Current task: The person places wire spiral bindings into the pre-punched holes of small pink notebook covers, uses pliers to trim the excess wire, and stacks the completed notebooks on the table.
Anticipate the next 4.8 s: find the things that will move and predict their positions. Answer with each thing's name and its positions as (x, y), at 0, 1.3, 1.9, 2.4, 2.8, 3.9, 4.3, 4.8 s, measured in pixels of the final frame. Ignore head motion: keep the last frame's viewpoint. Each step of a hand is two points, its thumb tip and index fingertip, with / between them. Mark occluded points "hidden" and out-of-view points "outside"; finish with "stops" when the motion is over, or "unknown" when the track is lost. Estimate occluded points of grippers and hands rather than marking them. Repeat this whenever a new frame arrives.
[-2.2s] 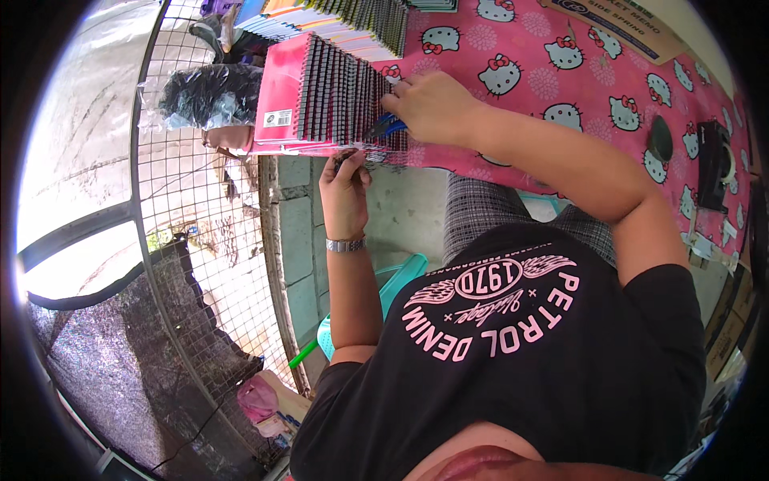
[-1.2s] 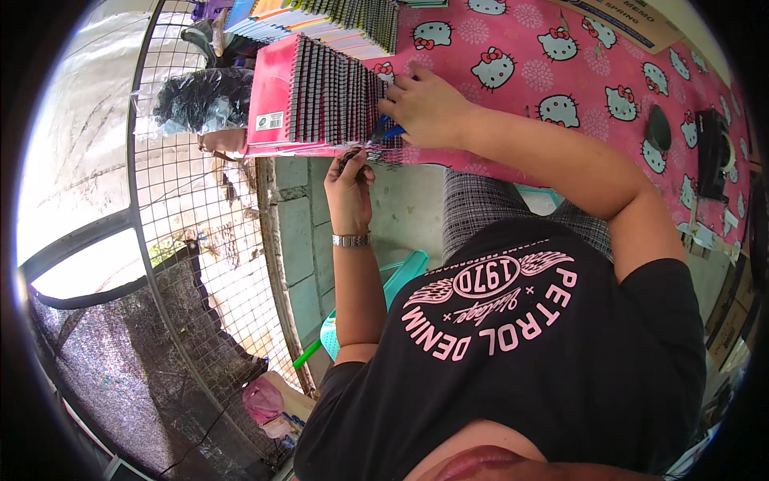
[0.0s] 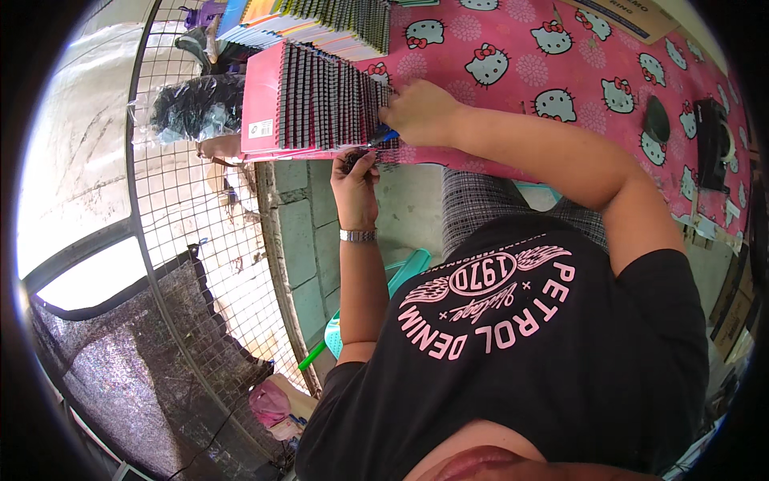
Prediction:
blue-handled cutting pliers: (384, 135) (394, 138) (401, 132) (405, 132) (409, 134) (409, 138) stops
bunch of black wire offcuts: (353, 160) (361, 160) (363, 162) (366, 163) (370, 162) (381, 158) stops
left hand: (368, 153)/(358, 150) (381, 154)/(364, 151) (382, 156)/(365, 153) (383, 156)/(369, 154) (387, 156)/(374, 155) (400, 156)/(384, 152) stops
right hand: (404, 128)/(396, 116) (409, 130)/(409, 125) (418, 127)/(415, 119) (417, 126)/(413, 119) (421, 130)/(418, 122) (417, 128)/(412, 120) (416, 128)/(415, 124) (417, 136)/(416, 131)

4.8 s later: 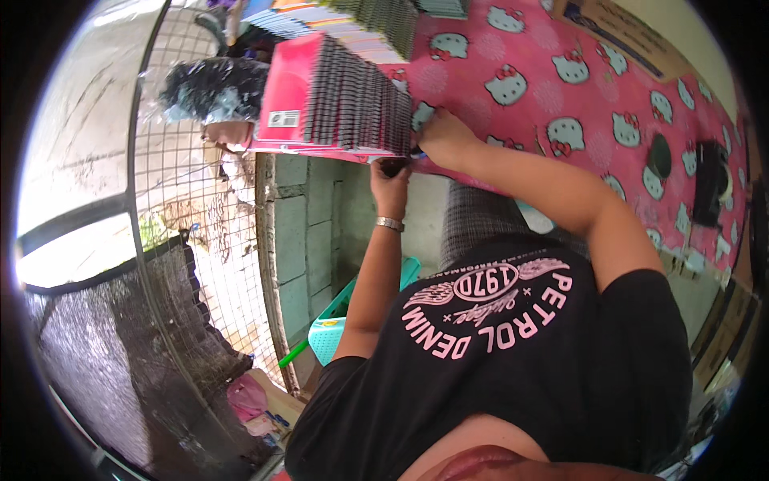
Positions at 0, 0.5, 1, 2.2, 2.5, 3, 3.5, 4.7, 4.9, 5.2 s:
blue-handled cutting pliers: (417, 148) (460, 143) (468, 142) (401, 127) (353, 136) (357, 126) (363, 146) (374, 126) (375, 133) (375, 141)
bunch of black wire offcuts: (392, 166) (258, 160) (246, 130) hidden hidden hidden hidden hidden hidden hidden
left hand: (408, 166)/(393, 160) (264, 138)/(262, 145) (243, 115)/(242, 117) (343, 84)/(323, 67) (332, 93)/(324, 68) (327, 91)/(328, 69) (331, 97)/(331, 70) (340, 116)/(340, 62) (343, 119)/(342, 62) (342, 122)/(343, 63)
right hand: (428, 145)/(428, 140) (469, 153)/(459, 125) (473, 149)/(465, 119) (410, 147)/(394, 101) (365, 158)/(346, 117) (363, 153)/(356, 120) (359, 150)/(355, 134) (377, 139)/(373, 117) (381, 147)/(375, 130) (383, 152)/(383, 144)

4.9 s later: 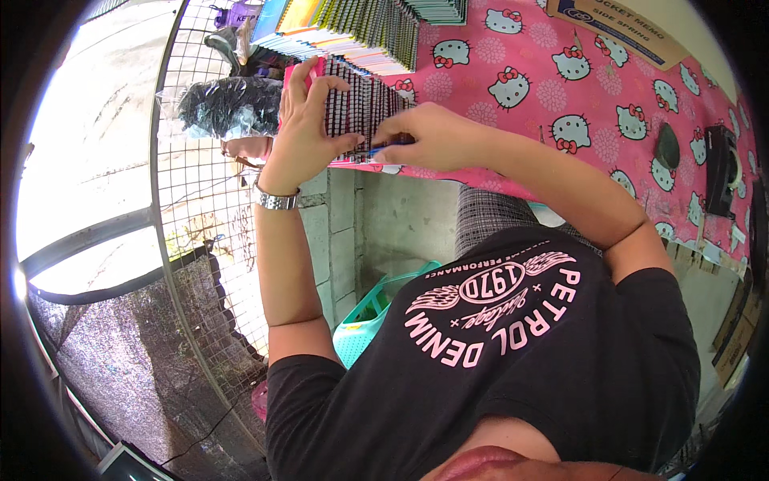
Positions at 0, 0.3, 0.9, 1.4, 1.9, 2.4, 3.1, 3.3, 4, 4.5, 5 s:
blue-handled cutting pliers: (381, 148) (382, 156) (391, 149) (394, 150) (405, 160) (401, 146) (406, 157) (408, 145) (412, 145) (412, 156) (411, 159)
right hand: (387, 161)/(382, 145) (390, 165)/(391, 157) (395, 155)/(391, 140) (403, 170)/(390, 144) (403, 169)/(399, 159) (400, 161)/(396, 148) (406, 163)/(404, 150) (411, 162)/(401, 141) (408, 157)/(401, 141) (409, 161)/(404, 152) (413, 166)/(407, 155)

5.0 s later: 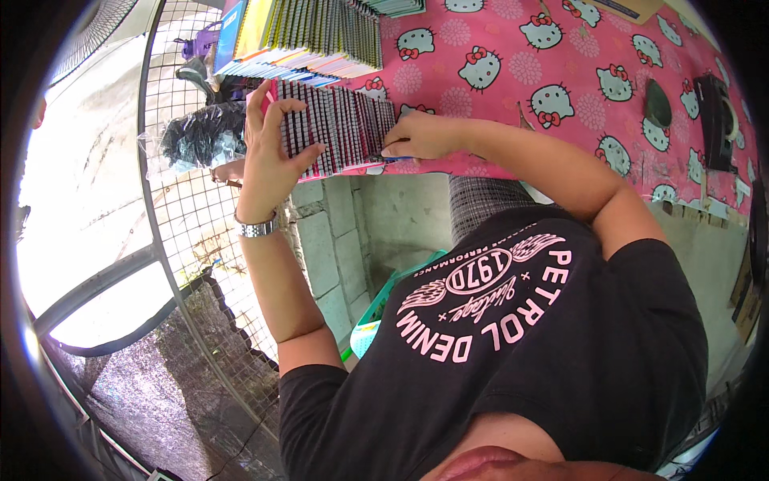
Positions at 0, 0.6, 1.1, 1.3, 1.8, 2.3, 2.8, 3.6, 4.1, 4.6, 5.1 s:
blue-handled cutting pliers: (390, 158) (400, 147) (401, 145) (402, 144) (405, 156) (402, 150) (409, 146) (411, 148) (409, 146) (408, 146) (414, 146)
right hand: (392, 165)/(386, 153) (397, 153)/(395, 142) (407, 161)/(394, 143) (409, 165)/(393, 143) (406, 165)/(398, 156) (404, 162)/(402, 151) (413, 162)/(403, 145) (406, 155)/(405, 143) (411, 159)/(411, 148) (415, 159)/(409, 151) (424, 160)/(410, 146)

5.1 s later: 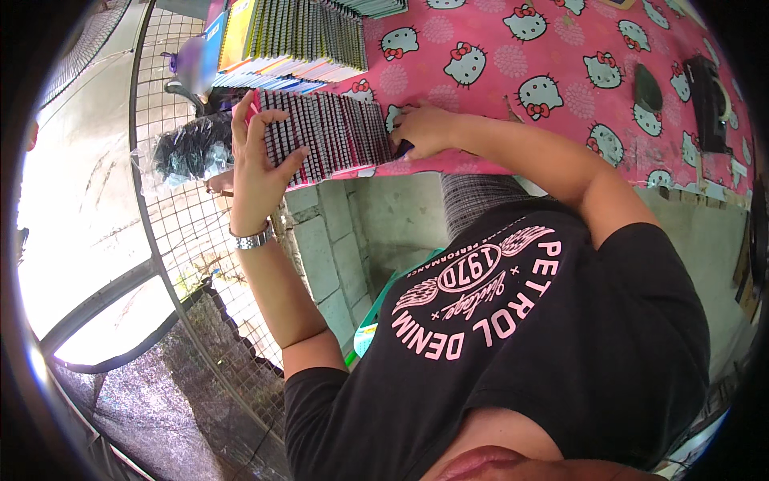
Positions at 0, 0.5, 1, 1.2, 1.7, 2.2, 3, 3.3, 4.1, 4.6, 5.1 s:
blue-handled cutting pliers: (402, 148) (395, 149) (411, 141) (418, 138) (545, 73) (524, 76) (393, 64) (403, 109) (407, 105) (413, 104) (407, 111)
stack of pink spiral notebooks: (310, 132) (310, 132) (303, 134) (311, 128) (335, 112) (337, 110) (354, 91) stops
left hand: (298, 150)/(282, 115) (293, 140)/(269, 109) (312, 161)/(328, 148) (323, 168)/(337, 152) (421, 123)/(411, 116) (337, 166)/(362, 141) (382, 151)/(368, 158) (373, 143)/(363, 150) (349, 154)/(354, 142) (360, 151)/(355, 143) (365, 151)/(363, 147)
right hand: (414, 161)/(399, 148) (402, 159)/(403, 148) (398, 161)/(395, 144) (427, 152)/(420, 128) (537, 74)/(534, 68) (512, 90)/(505, 70) (407, 78)/(389, 52) (434, 98)/(406, 72) (431, 84)/(410, 68) (424, 80)/(416, 72) (425, 89)/(408, 77)

